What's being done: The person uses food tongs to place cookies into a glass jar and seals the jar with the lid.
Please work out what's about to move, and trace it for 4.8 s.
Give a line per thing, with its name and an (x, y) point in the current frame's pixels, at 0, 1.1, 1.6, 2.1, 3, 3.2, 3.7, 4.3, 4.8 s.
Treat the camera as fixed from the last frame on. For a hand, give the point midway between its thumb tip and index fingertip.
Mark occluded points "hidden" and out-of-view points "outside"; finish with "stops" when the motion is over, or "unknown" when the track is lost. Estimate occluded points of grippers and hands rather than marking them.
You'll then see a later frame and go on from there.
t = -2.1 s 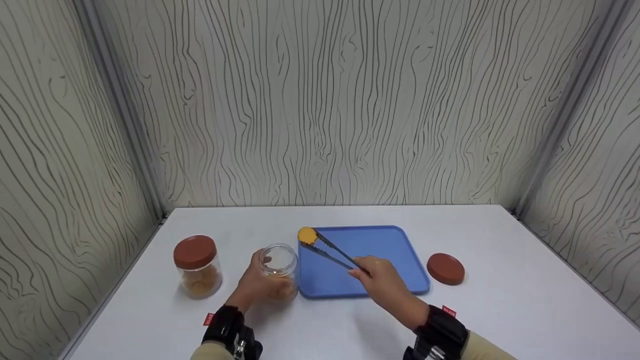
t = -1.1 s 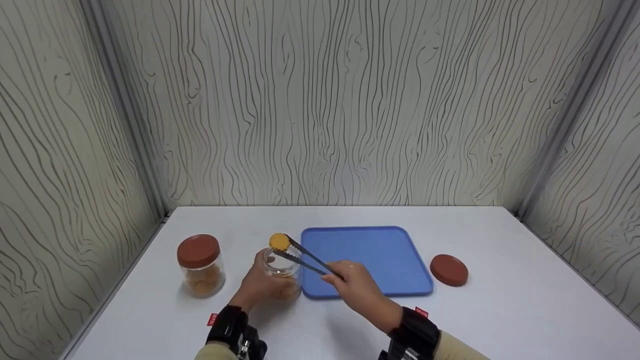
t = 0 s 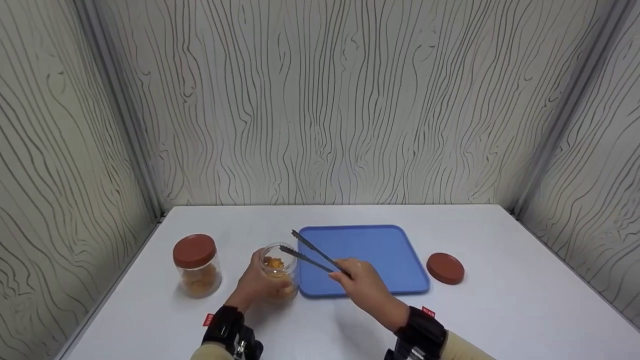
metal food tongs: (317, 258) (354, 257) (370, 260) (387, 266) (409, 277) (412, 278) (423, 283) (428, 286) (432, 287)
right hand: (338, 278) (373, 278) (389, 282) (407, 287) (429, 295) (432, 297) (441, 301) (445, 310) (450, 313)

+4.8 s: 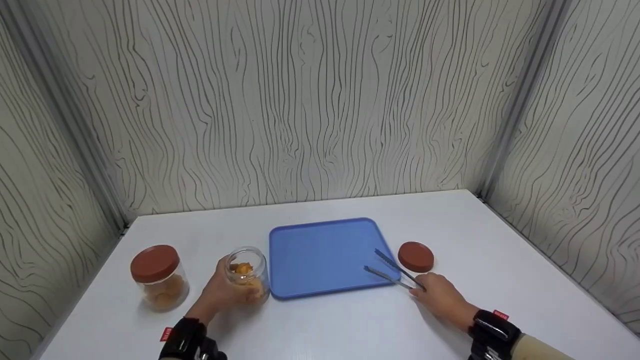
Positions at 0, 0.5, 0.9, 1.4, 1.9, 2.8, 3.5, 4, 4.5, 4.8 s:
red-brown jar lid: (416, 256) (416, 256) (413, 255) (412, 254) (414, 249) (395, 252) (374, 254) (358, 256) (348, 258) (342, 259)
right hand: (421, 300) (420, 269) (419, 264) (415, 263) (418, 257) (396, 263) (375, 264) (360, 268) (349, 270) (343, 272)

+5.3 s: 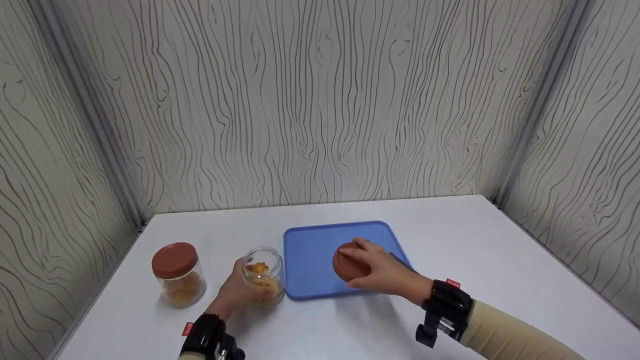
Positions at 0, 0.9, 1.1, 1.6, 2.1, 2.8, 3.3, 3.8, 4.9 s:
red-brown jar lid: (351, 262) (324, 266) (319, 267) (307, 265) (297, 267) (279, 264) (269, 261) (260, 258) (257, 260)
right hand: (351, 275) (325, 280) (320, 280) (308, 279) (297, 281) (280, 280) (271, 275) (260, 276) (254, 271)

